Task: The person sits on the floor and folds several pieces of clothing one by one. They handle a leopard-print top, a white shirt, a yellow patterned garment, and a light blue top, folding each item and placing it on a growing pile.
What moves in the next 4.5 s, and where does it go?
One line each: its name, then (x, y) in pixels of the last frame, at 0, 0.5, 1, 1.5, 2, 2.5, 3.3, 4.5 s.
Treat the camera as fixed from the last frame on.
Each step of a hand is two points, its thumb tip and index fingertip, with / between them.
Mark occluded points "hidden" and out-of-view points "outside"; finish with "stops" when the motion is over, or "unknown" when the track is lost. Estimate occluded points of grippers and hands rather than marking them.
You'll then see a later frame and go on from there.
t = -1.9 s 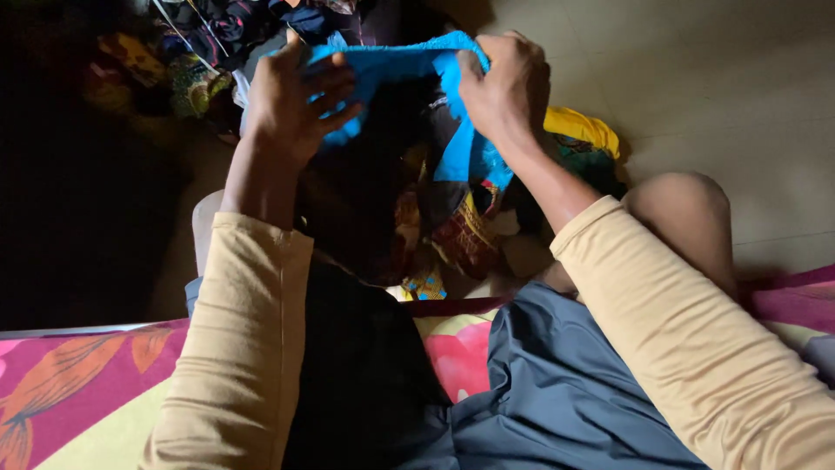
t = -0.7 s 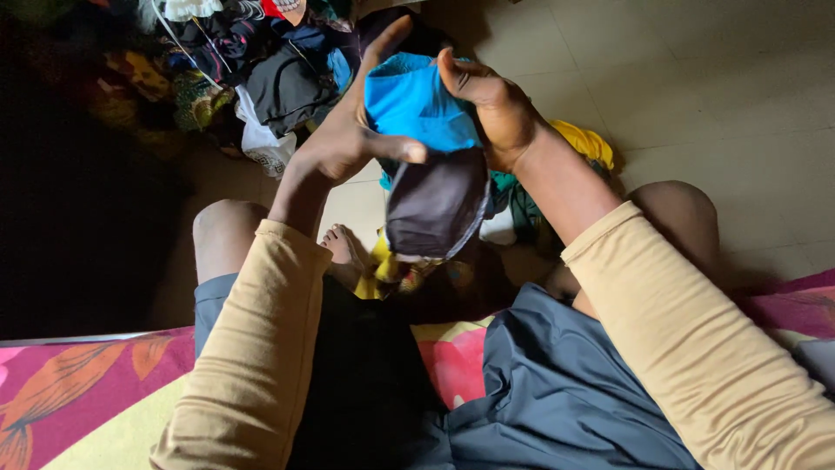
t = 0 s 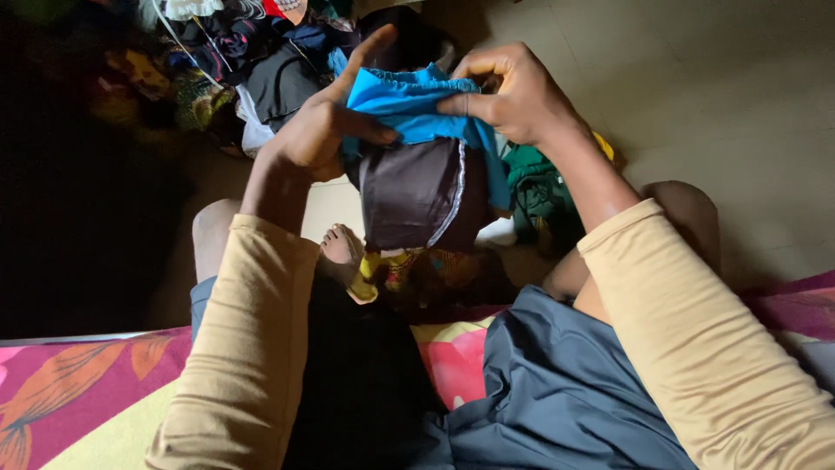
yellow patterned garment with blue and dark lining: (420, 176) (407, 182) (388, 150) (410, 145) (376, 151) (418, 146) (418, 119) (431, 150)
left hand: (385, 138)/(393, 27) (354, 123)/(376, 34) (309, 69)/(316, 29) (337, 39)/(340, 56) (288, 26)/(297, 33) (362, 74)/(362, 51) (363, 115)/(365, 93) (341, 52)/(417, 75)
right hand: (437, 108)/(450, 100) (444, 125)/(433, 123) (479, 97)/(478, 91) (515, 15)/(511, 37) (468, 100)/(484, 107) (466, 58)/(489, 77) (508, 36)/(497, 36) (464, 49)/(454, 60)

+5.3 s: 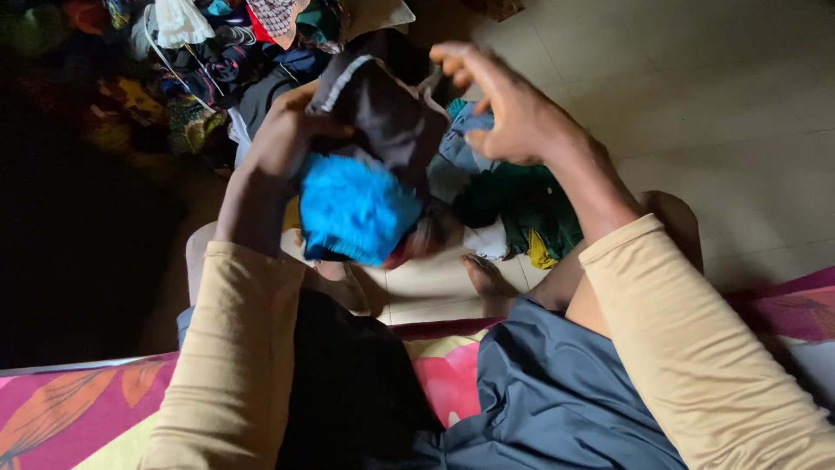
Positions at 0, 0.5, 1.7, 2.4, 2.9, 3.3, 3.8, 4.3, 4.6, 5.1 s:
yellow patterned garment with blue and dark lining: (378, 157) (417, 187) (422, 152) (423, 168) (434, 158) (438, 156) (427, 170) (411, 176) (436, 173) (410, 183)
left hand: (350, 134)/(360, 92) (354, 113)/(347, 92) (380, 84)/(380, 82) (408, 125)/(401, 114) (395, 116)/(405, 96) (411, 131)/(371, 31) (409, 151)/(387, 110) (387, 119)/(383, 103) (400, 172)/(378, 93) (372, 99)/(353, 77)
right hand: (469, 141)/(432, 51) (418, 143)/(427, 128) (464, 65)/(463, 17) (457, 125)/(445, 72) (466, 107)/(454, 63) (470, 84)/(446, 73) (460, 71)/(456, 73) (442, 139)/(454, 123) (475, 93)/(455, 106) (459, 62)/(452, 43)

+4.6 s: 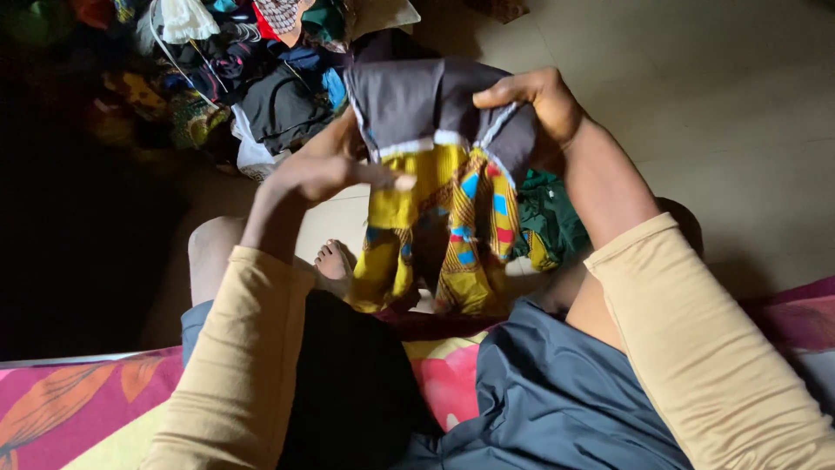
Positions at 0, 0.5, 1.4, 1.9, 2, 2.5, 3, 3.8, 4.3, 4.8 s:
yellow patterned garment with blue and dark lining: (441, 176) (414, 186) (434, 149) (400, 108) (390, 98) (349, 103) (336, 95) (408, 139) (395, 147) (405, 144)
left hand: (405, 175)/(383, 96) (378, 101)/(359, 79) (364, 89)/(323, 99) (364, 77)/(406, 76) (330, 68)/(390, 61) (303, 70)/(346, 51) (299, 65)/(322, 48) (410, 98)/(313, 42) (374, 87)/(397, 78) (387, 79)/(401, 76)
right hand: (481, 97)/(461, 109) (466, 66)/(458, 47) (492, 68)/(500, 72) (428, 105)/(410, 111) (431, 107)/(400, 108) (423, 123)/(404, 140) (433, 116)/(412, 150) (422, 141)/(445, 128) (400, 148)/(374, 136) (415, 142)/(390, 132)

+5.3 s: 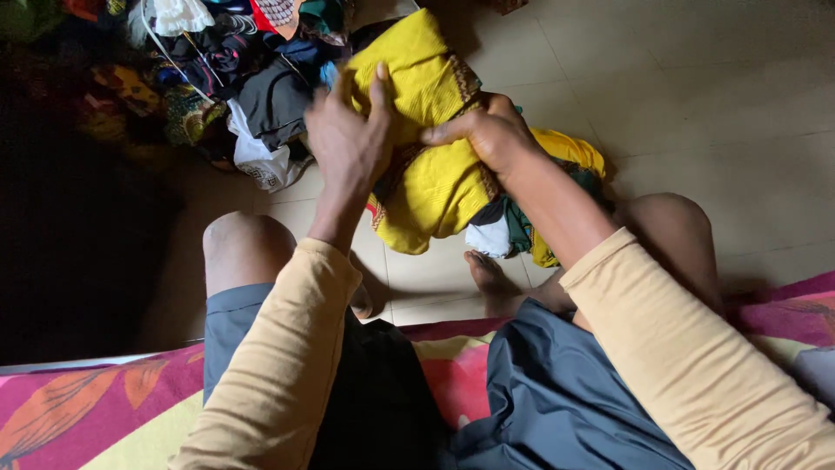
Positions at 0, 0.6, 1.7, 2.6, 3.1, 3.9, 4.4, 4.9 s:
yellow patterned garment with blue and dark lining: (420, 131) (409, 128) (467, 72) hidden outside outside outside outside
left hand: (382, 69)/(358, 77) (376, 59)/(367, 57) outside unknown
right hand: (427, 142)/(450, 121) (420, 145)/(410, 117) (475, 98)/(485, 58) unknown

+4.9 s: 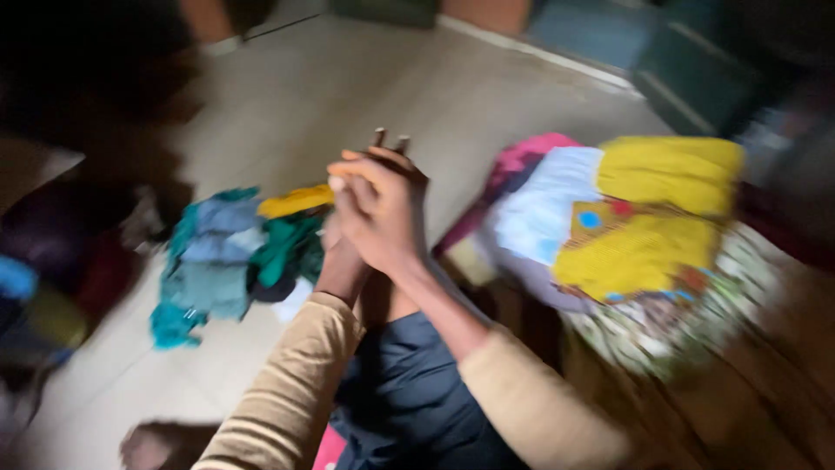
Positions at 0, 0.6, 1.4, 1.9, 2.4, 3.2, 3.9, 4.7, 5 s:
light blue eyelet top: (211, 289) (211, 289) (196, 285) (122, 229) (199, 271) (154, 262) (150, 236) (135, 241) (183, 236)
left hand: (340, 189)/(360, 148) (243, 269)/(208, 267) (228, 314)/(204, 311) (107, 235)/(71, 241) (92, 247)/(130, 265) (96, 248)/(86, 265) (36, 259)/(28, 252) outside (187, 255)/(114, 218)
right hand: (367, 177)/(354, 161) (219, 246)/(225, 234) (221, 288)/(224, 288) (144, 231)/(136, 208) (128, 193)/(194, 213) (122, 154)/(155, 174) (165, 125)/(216, 141) (148, 129)/(170, 152) (155, 125)/(166, 151)

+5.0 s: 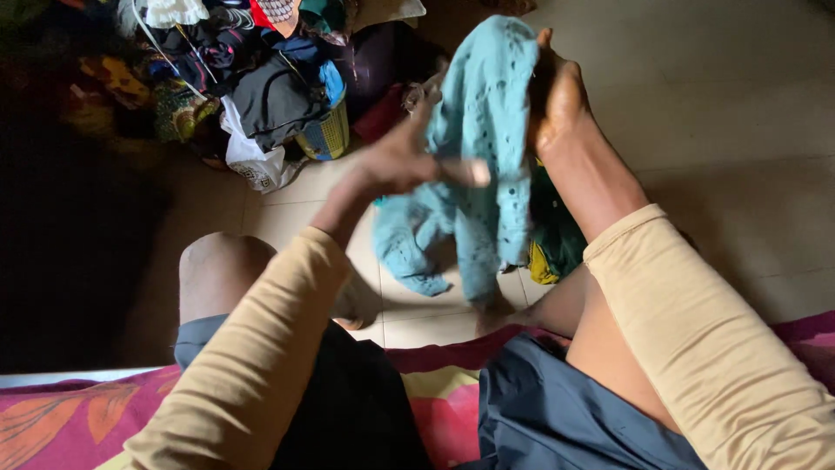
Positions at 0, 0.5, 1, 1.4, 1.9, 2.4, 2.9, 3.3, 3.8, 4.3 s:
light blue eyelet top: (476, 150) (465, 140) (412, 166) (458, 179) (423, 150) (419, 136) (412, 141) (405, 144) (428, 174) (377, 162)
left hand: (473, 175)/(438, 95) (431, 92)/(435, 120) (381, 91)/(382, 109) (450, 156)/(438, 110) (365, 108)/(336, 69) (280, 58)/(283, 55) (271, 35)/(293, 35) (279, 35)/(342, 44) (455, 160)/(424, 126) (232, 29)/(268, 21)
right hand: (539, 22)/(526, 56) (530, 24)/(494, 38) (474, 59)/(467, 55) (512, 31)/(513, 46) (536, 31)/(540, 41) (567, 13)/(571, 6) (505, 54)/(519, 46) (521, 42)/(532, 37) (482, 50)/(470, 39) (437, 220)/(454, 187)

